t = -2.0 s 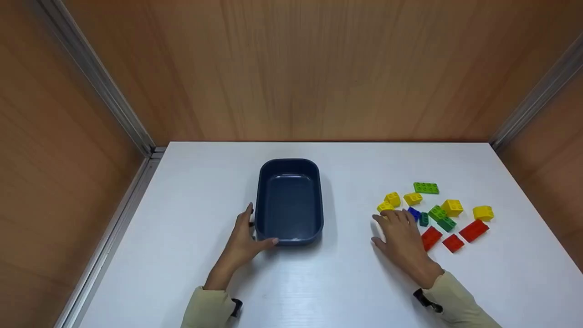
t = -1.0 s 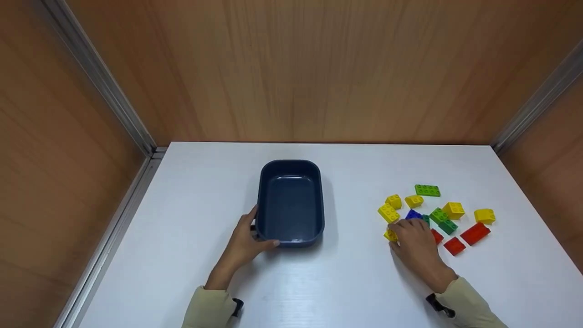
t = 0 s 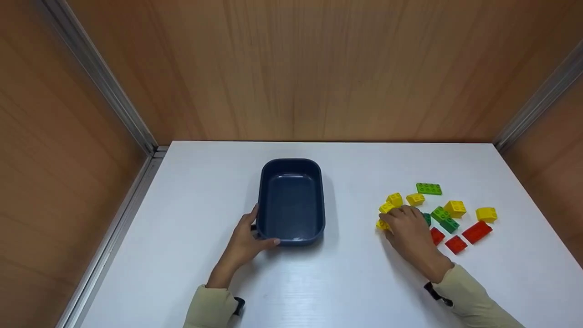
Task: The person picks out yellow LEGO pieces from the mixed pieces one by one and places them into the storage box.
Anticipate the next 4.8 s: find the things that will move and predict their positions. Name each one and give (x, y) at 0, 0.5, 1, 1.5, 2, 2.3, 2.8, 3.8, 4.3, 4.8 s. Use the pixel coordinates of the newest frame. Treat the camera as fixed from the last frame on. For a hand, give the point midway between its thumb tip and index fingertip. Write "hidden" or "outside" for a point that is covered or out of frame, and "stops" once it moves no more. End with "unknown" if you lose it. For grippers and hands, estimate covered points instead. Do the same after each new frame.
small square yellow LEGO brick: (383, 224) (372, 220) (358, 209) (336, 202) (314, 202) (305, 202) (296, 202) (280, 206) (277, 209) (276, 218)
right hand: (378, 225) (368, 220) (354, 208) (331, 201) (312, 200) (303, 201) (292, 202) (275, 204) (271, 207) (272, 216)

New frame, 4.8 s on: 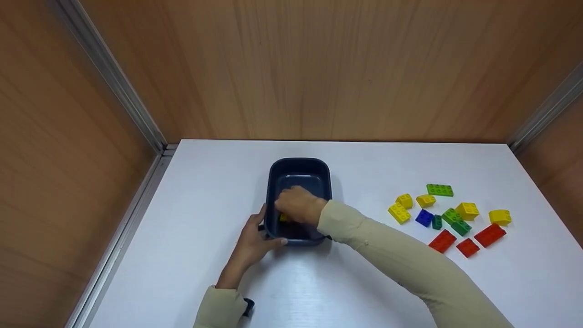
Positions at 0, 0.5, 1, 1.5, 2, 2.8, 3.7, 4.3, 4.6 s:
right hand: (280, 215) (279, 218) (283, 216) (294, 207) (306, 201) (324, 200) (359, 206) (381, 211) (387, 214)

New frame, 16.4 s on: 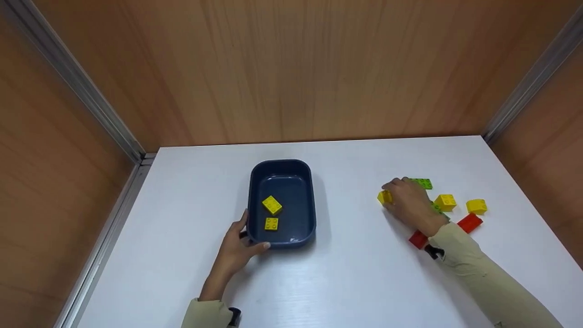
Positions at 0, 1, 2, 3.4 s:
chunky yellow LEGO brick: (384, 197) (382, 196) (375, 194) (342, 184)
right hand: (380, 197) (381, 196) (371, 193) (337, 183)

